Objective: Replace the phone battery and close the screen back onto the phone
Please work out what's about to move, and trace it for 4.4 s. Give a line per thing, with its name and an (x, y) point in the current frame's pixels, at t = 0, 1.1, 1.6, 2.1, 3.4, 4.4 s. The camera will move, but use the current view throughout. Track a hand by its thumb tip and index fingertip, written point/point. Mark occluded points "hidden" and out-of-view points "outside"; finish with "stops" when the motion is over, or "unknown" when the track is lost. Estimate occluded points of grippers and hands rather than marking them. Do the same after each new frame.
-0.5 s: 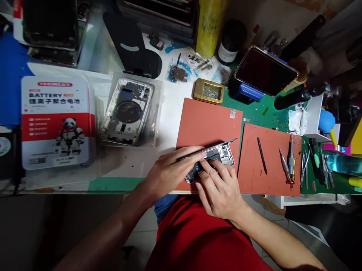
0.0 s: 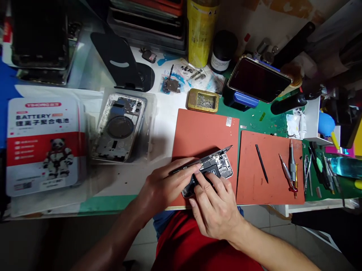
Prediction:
right hand: (193, 200)/(192, 189) (189, 200)/(191, 188) (187, 200)/(191, 188) (187, 203)/(191, 189) (192, 195)/(194, 190) (205, 167)/(201, 176)

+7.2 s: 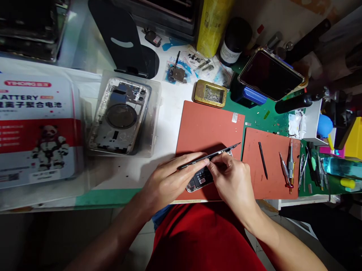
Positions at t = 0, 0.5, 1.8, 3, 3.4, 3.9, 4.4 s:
small metal connector bracket: (248, 123) (248, 123) (248, 123) (248, 123) (248, 123) (248, 120) (260, 129)
right hand: (211, 162)/(209, 167) (212, 162)/(210, 168) (211, 162)/(210, 168) (244, 151)/(237, 151) (270, 138)/(264, 140) (253, 125)/(246, 124) (265, 132)/(258, 135)

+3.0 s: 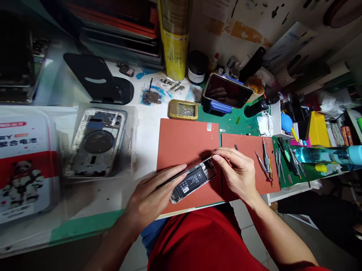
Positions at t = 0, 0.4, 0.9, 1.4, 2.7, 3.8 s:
small metal connector bracket: (222, 130) (222, 130) (222, 127) (230, 134) hidden hidden
right hand: (216, 156)/(210, 157) (239, 141)/(236, 143) (227, 130)/(222, 131) (234, 136)/(230, 139) (193, 184)/(186, 180) (176, 207)/(181, 188)

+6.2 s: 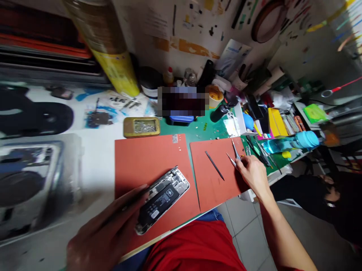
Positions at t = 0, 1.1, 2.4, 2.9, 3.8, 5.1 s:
gray precision screwdriver: (238, 156) (204, 142) (190, 184) (179, 186) (180, 193) (182, 199)
left hand: (133, 211)/(147, 197) (129, 208)/(148, 195) (145, 208)/(150, 199) (142, 209)/(150, 203) (143, 208)/(149, 202) (133, 210)/(148, 199)
right hand: (236, 157)/(239, 163) (199, 140)/(213, 134) (185, 177)/(201, 168) (177, 178)/(193, 170) (178, 187)/(196, 177) (187, 195)/(193, 185)

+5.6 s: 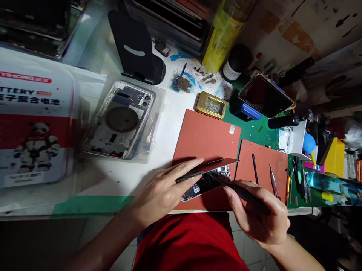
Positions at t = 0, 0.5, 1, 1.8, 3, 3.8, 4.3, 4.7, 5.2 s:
gray precision screwdriver: (242, 193) (239, 192) (235, 193) (227, 192) hidden (266, 156) (242, 186) (235, 180) (235, 181)
left hand: (181, 177)/(203, 176) (182, 177)/(202, 178) (183, 179)/(203, 178) (191, 179)/(205, 177) (177, 178)/(199, 177) (178, 175)/(205, 172) (196, 182)/(207, 173) (195, 181)/(211, 174) (194, 180)/(212, 174)
right hand: (228, 190)/(236, 193) (226, 191)/(234, 192) (224, 191)/(226, 192) (222, 188)/(215, 186) unknown

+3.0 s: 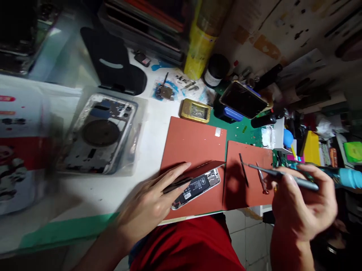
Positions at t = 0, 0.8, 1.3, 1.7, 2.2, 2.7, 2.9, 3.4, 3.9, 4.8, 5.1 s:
gray precision screwdriver: hidden (250, 155) (231, 185) (224, 181) (224, 182) (224, 187) (225, 189) (226, 190) (226, 191) (227, 196) (227, 197)
left hand: (166, 186)/(189, 183) (167, 183)/(194, 177) (185, 188)/(196, 177) (185, 188)/(199, 178) (183, 186)/(200, 178) (184, 187)/(198, 178) stops

